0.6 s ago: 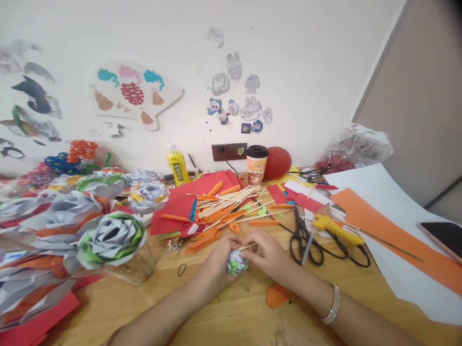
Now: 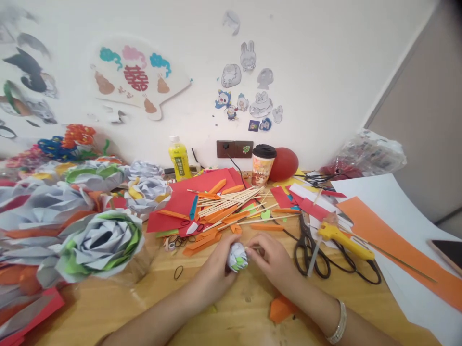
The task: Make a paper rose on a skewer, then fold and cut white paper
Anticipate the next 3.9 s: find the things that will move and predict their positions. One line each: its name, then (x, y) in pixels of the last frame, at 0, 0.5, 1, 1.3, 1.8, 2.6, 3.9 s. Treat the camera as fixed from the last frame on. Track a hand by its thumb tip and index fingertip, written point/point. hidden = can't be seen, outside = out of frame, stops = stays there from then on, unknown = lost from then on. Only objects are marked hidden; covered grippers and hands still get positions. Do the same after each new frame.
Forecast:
small white and green paper rose: (238, 258) (238, 268) (239, 271) (237, 274) (238, 272) (238, 271) (246, 268)
left hand: (233, 267)/(243, 239) (231, 275)/(249, 242) (241, 255)/(240, 258) (241, 259)/(239, 260) (240, 256)/(240, 263) (238, 258)/(239, 259) (242, 260)/(241, 252)
right hand: (248, 248)/(248, 252) (245, 260)/(240, 260) (244, 254)/(240, 259) (242, 255)/(236, 253) (245, 256)/(244, 260) (249, 255)/(249, 256) (252, 245)/(252, 245)

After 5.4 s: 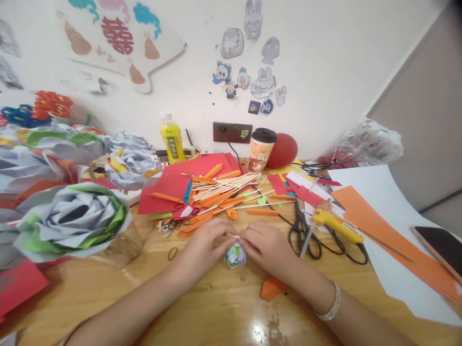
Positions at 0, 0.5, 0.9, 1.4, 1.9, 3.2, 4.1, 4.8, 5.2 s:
small white and green paper rose: (235, 254) (231, 256) (234, 257) (234, 258) (236, 254) (234, 256) (234, 245) stops
short wooden stick: (235, 236) (242, 238) (236, 239) (236, 238) (238, 238) (241, 230) (253, 224) stops
left hand: (236, 239)/(239, 240) (231, 244)/(234, 246) (231, 248)/(234, 244) (232, 246)/(235, 245) (230, 248)/(232, 246) (225, 244)/(228, 245) (225, 237)/(227, 241) (228, 237)/(233, 238) (228, 233)/(231, 238)
right hand: (241, 239)/(242, 245) (239, 240)/(234, 242) (238, 238)/(240, 249) (238, 239)/(239, 250) (240, 237)/(244, 249) (249, 229)/(248, 236) (233, 261)/(227, 233) (234, 258)/(227, 231) (236, 255)/(228, 228)

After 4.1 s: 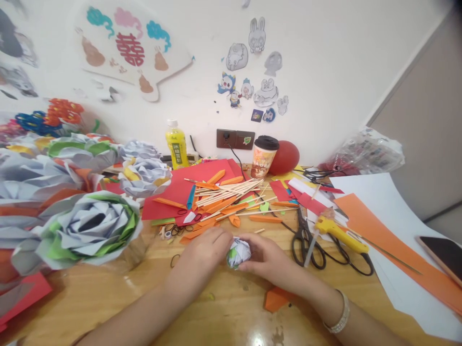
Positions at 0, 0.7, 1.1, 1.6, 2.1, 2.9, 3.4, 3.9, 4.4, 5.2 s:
small white and green paper rose: (238, 253) (240, 252) (240, 252) (240, 250) (240, 251) (240, 252) (244, 236) (231, 237) (233, 246) (235, 250)
short wooden stick: (258, 232) (258, 232) (258, 232) (258, 232) (258, 232) (258, 232) (258, 232) (258, 232) (252, 229) (248, 237)
left hand: (229, 244)/(231, 248) (232, 244)/(237, 246) (232, 240)/(235, 246) (232, 245)/(233, 239) (232, 243)/(237, 239) (234, 244)/(236, 248) (239, 248)/(239, 230) (232, 246)/(237, 229) (229, 254)/(244, 234) (239, 257)/(246, 237)
right hand: (237, 270)/(230, 240) (238, 266)/(231, 238) (240, 264)/(232, 235) (241, 263)/(231, 235) (241, 263)/(230, 236) (241, 265)/(230, 240) (242, 251)/(240, 227) (257, 233)/(250, 216) (259, 226)/(254, 221) (241, 244)/(242, 242)

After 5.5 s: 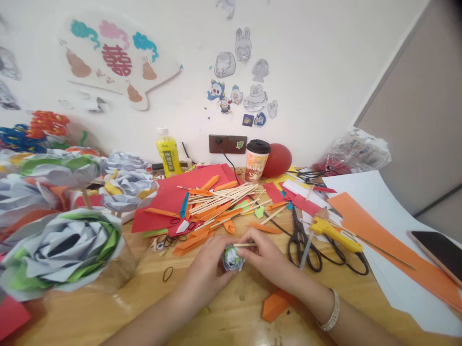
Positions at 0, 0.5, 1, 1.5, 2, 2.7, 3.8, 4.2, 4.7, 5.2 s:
small white and green paper rose: (232, 259) (233, 265) (231, 273) (233, 275) (232, 272) (233, 274) (234, 275) (233, 269) stops
short wooden stick: (244, 245) (235, 250) (239, 253) (234, 254) (244, 241) (244, 241) (244, 241) (244, 239) stops
left hand: (235, 267)/(242, 246) (233, 251)/(235, 254) (228, 257)/(232, 261) (230, 254)/(231, 263) (227, 252)/(227, 262) (228, 258)/(228, 264) (228, 261)/(229, 267) (229, 254)/(227, 263) (227, 249)/(229, 253) (227, 251)/(231, 254)
right hand: (238, 251)/(240, 249) (236, 251)/(237, 258) (236, 255)/(231, 256) (234, 254)/(233, 259) (247, 239)/(246, 242) (246, 240)/(246, 244) (247, 241)/(247, 245) (244, 252)/(234, 246) (237, 291)/(221, 252) (237, 290)/(223, 248)

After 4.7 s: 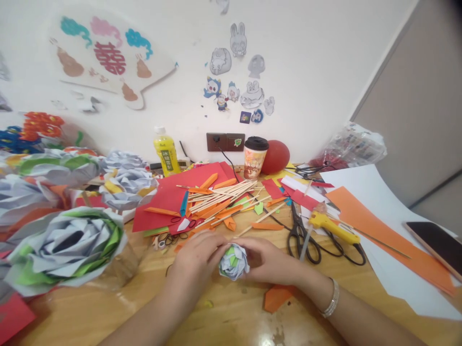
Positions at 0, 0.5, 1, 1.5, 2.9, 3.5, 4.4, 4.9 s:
small white and green paper rose: (233, 261) (236, 261) (237, 261) (238, 265) (237, 261) (239, 246) (233, 244) (234, 252)
left hand: (227, 243)/(230, 247) (228, 246)/(232, 249) (229, 252)/(237, 245) (229, 253)/(236, 245) (232, 248)/(233, 254) (235, 252)/(236, 234) (232, 254)/(236, 230) (227, 240)/(231, 244)
right hand: (238, 283)/(222, 247) (238, 283)/(224, 244) (239, 281)/(223, 246) (237, 287)/(223, 256) (237, 280)/(223, 251) (237, 265)/(228, 238) (234, 266)/(227, 228) (236, 269)/(224, 237)

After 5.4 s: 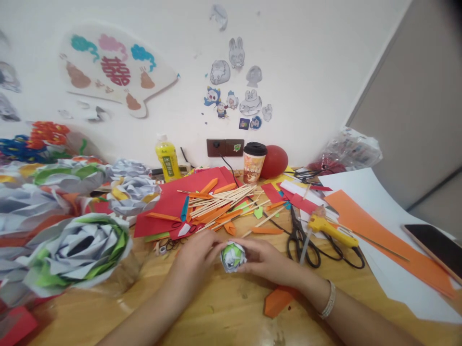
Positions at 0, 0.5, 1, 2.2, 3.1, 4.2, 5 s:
small white and green paper rose: (233, 257) (233, 258) (234, 257) (232, 258) (233, 258) (238, 244) (235, 245)
left hand: (225, 244)/(224, 249) (224, 249)/(228, 248) (224, 252)/(230, 249) (220, 252)/(228, 245) (223, 253)/(233, 249) (229, 243)/(228, 242) (222, 247)/(226, 244)
right hand: (235, 274)/(223, 244) (235, 273)/(223, 245) (235, 272)/(223, 243) (234, 274)/(221, 246) (234, 274)/(221, 245) (238, 259)/(234, 234) (243, 257)/(232, 232)

